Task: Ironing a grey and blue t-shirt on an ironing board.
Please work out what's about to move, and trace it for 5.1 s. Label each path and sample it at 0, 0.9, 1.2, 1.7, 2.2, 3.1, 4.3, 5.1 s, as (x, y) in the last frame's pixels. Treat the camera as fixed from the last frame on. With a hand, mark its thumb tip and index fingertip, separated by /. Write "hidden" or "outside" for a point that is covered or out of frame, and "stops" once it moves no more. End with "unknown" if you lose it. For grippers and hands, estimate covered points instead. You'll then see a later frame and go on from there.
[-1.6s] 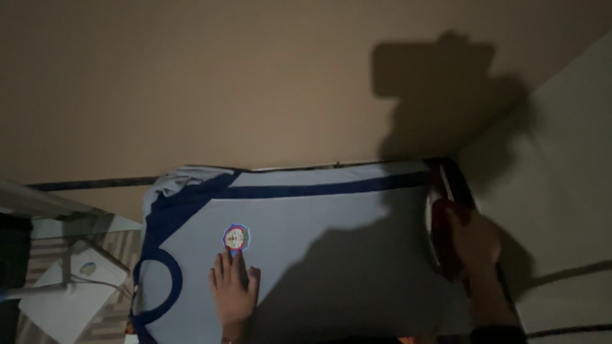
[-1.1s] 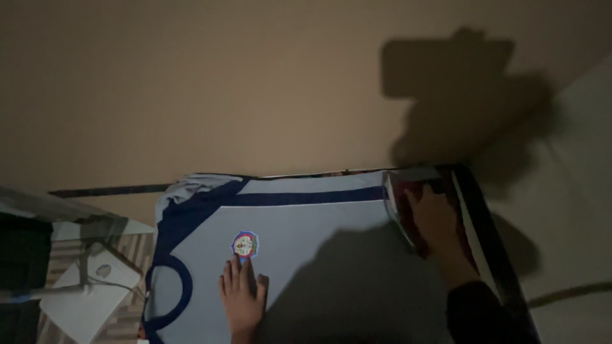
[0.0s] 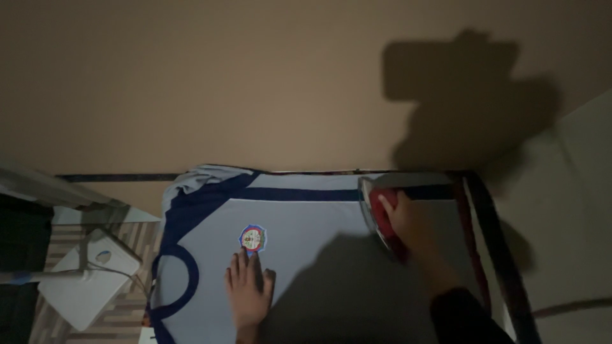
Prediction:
red clothes iron: (385, 220) (352, 216) (343, 223) (340, 225) (359, 217) (314, 275) (463, 251) (343, 288)
left hand: (266, 271)/(252, 254) (267, 267)/(255, 247) (255, 219)/(253, 198) (257, 203)/(254, 183) (258, 204)/(255, 183) (257, 273)/(248, 252) (253, 264)/(241, 246) (251, 268)/(241, 249)
right hand: (385, 198)/(393, 203) (350, 194)/(361, 194) (340, 202)/(352, 207) (352, 214)/(354, 205) (353, 193)/(378, 196) (309, 281)/(313, 259) (468, 225)/(485, 235) (341, 294)/(347, 275)

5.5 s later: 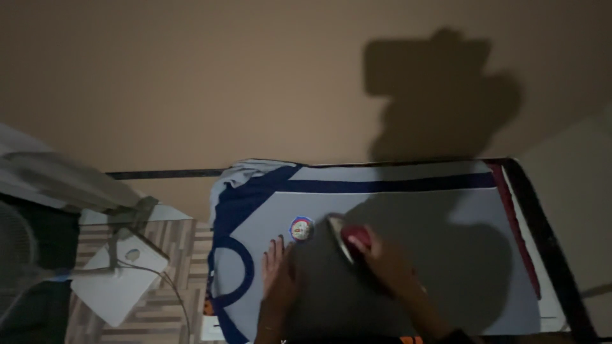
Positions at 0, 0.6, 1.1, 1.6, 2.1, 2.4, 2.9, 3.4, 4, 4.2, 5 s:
red clothes iron: (358, 250) (325, 264) (300, 233) (304, 262) (364, 249) (392, 269) (478, 265) (503, 241) (453, 226) (448, 223) (396, 254)
left hand: (299, 269)/(288, 242) (261, 276)/(247, 254) (263, 274)/(250, 255) (267, 273)/(249, 252) (266, 272)/(251, 254) (318, 264)/(308, 244) (336, 263)/(322, 243) (338, 263)/(323, 243) (337, 267)/(322, 247) stops
right hand: (355, 242)/(362, 231) (313, 266)/(319, 252) (294, 222)/(307, 219) (297, 266)/(299, 250) (357, 243)/(368, 240) (386, 264)/(394, 250) (476, 259)/(483, 254) (509, 219)/(520, 221) (449, 213)/(453, 208) (445, 206)/(450, 200) (392, 260)/(389, 237)

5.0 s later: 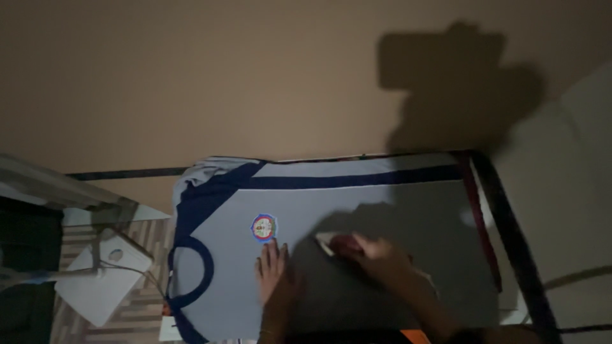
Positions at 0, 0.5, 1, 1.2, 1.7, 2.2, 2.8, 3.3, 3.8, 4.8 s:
red clothes iron: (354, 253) (345, 230) (299, 262) (282, 240) (277, 221) (266, 253) (321, 247) (354, 266) (412, 267) (453, 228)
left hand: (299, 269)/(282, 244) (281, 271)/(268, 247) (246, 271)/(232, 247) (247, 274)/(234, 250) (243, 271)/(230, 248) (237, 266)/(225, 251) (237, 267)/(224, 245) (276, 268)/(265, 243) (309, 261)/(301, 242) (308, 258)/(299, 237)
right hand: (348, 260)/(349, 236) (339, 221)/(350, 214) (293, 270)/(292, 248) (272, 238)/(288, 229) (266, 207)/(284, 198) (256, 259)/(262, 237) (310, 251)/(327, 240) (346, 269)/(348, 253) (411, 269)/(412, 263) (453, 209)/(469, 204)

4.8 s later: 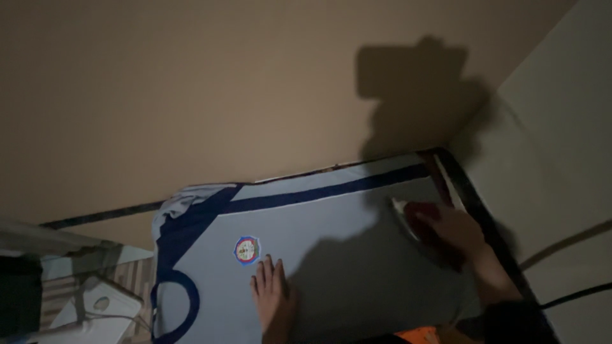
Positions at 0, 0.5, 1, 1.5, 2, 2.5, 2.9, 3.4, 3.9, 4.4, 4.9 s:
red clothes iron: (428, 232) (363, 279) (343, 247) (342, 246) (303, 284) (276, 260) (269, 254) (312, 291) (402, 260) (451, 233) (408, 256)
left hand: (288, 281)/(277, 261) (292, 293)/(279, 269) (290, 290)/(277, 269) (289, 301)/(282, 277) (264, 309)/(260, 285) (241, 311)/(229, 289) (238, 308)/(226, 285) (241, 305)/(228, 288) (273, 287)/(258, 270) (276, 285)/(262, 269) (280, 285)/(263, 263)
right hand: (425, 214)/(440, 207) (357, 279)/(362, 266) (338, 237)/(352, 237) (333, 236)/(344, 229) (296, 290)/(290, 274) (266, 251)/(283, 242) (257, 242)/(273, 229) (308, 304)/(307, 284) (404, 250)/(410, 252) (453, 206)/(464, 208) (404, 241)/(410, 239)

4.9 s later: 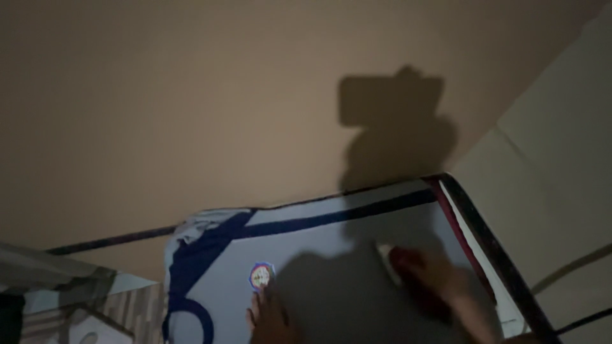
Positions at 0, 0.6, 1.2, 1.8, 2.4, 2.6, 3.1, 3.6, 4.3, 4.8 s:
red clothes iron: (413, 278) (384, 268) (298, 313) (266, 274) (280, 321) (305, 314) (416, 265) (461, 255) (416, 265) (392, 253)
left hand: (289, 309)/(271, 286) (264, 327)/(252, 303) (261, 333)/(250, 310) (261, 319)/(250, 297) (246, 327)/(235, 308) (245, 326)/(237, 305) (242, 321)/(236, 304) (241, 318)/(233, 303) (248, 329)/(239, 311) (247, 330)/(238, 313)
right hand: (409, 263)/(414, 261) (376, 249)/(387, 250) (285, 314)/(288, 296) (256, 264)/(272, 253) outside/(263, 322) (291, 331)/(291, 315) (398, 250)/(408, 247) (458, 228)/(465, 239) (410, 253)/(415, 253) (381, 254)/(393, 237)

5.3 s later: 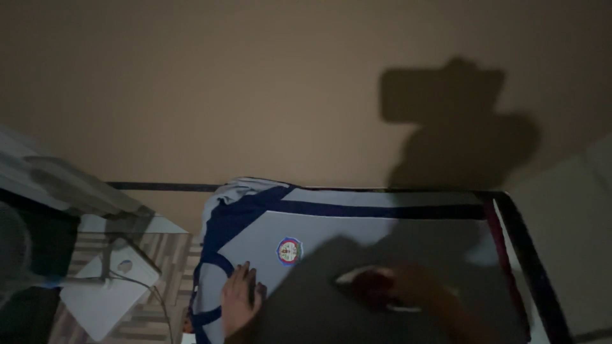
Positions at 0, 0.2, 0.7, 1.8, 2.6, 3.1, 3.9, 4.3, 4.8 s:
red clothes iron: (380, 288) (358, 304) (313, 262) (286, 278) (415, 279) (495, 263) (423, 291) (412, 256) (400, 267)
right hand: (378, 280)/(384, 279) (365, 313)/(360, 296) (306, 251)/(325, 242) (273, 280)/(277, 266) (409, 264)/(417, 267) (495, 233)/(501, 246) (418, 278)/(424, 292) (412, 242)/(418, 257) (392, 260)/(399, 256)

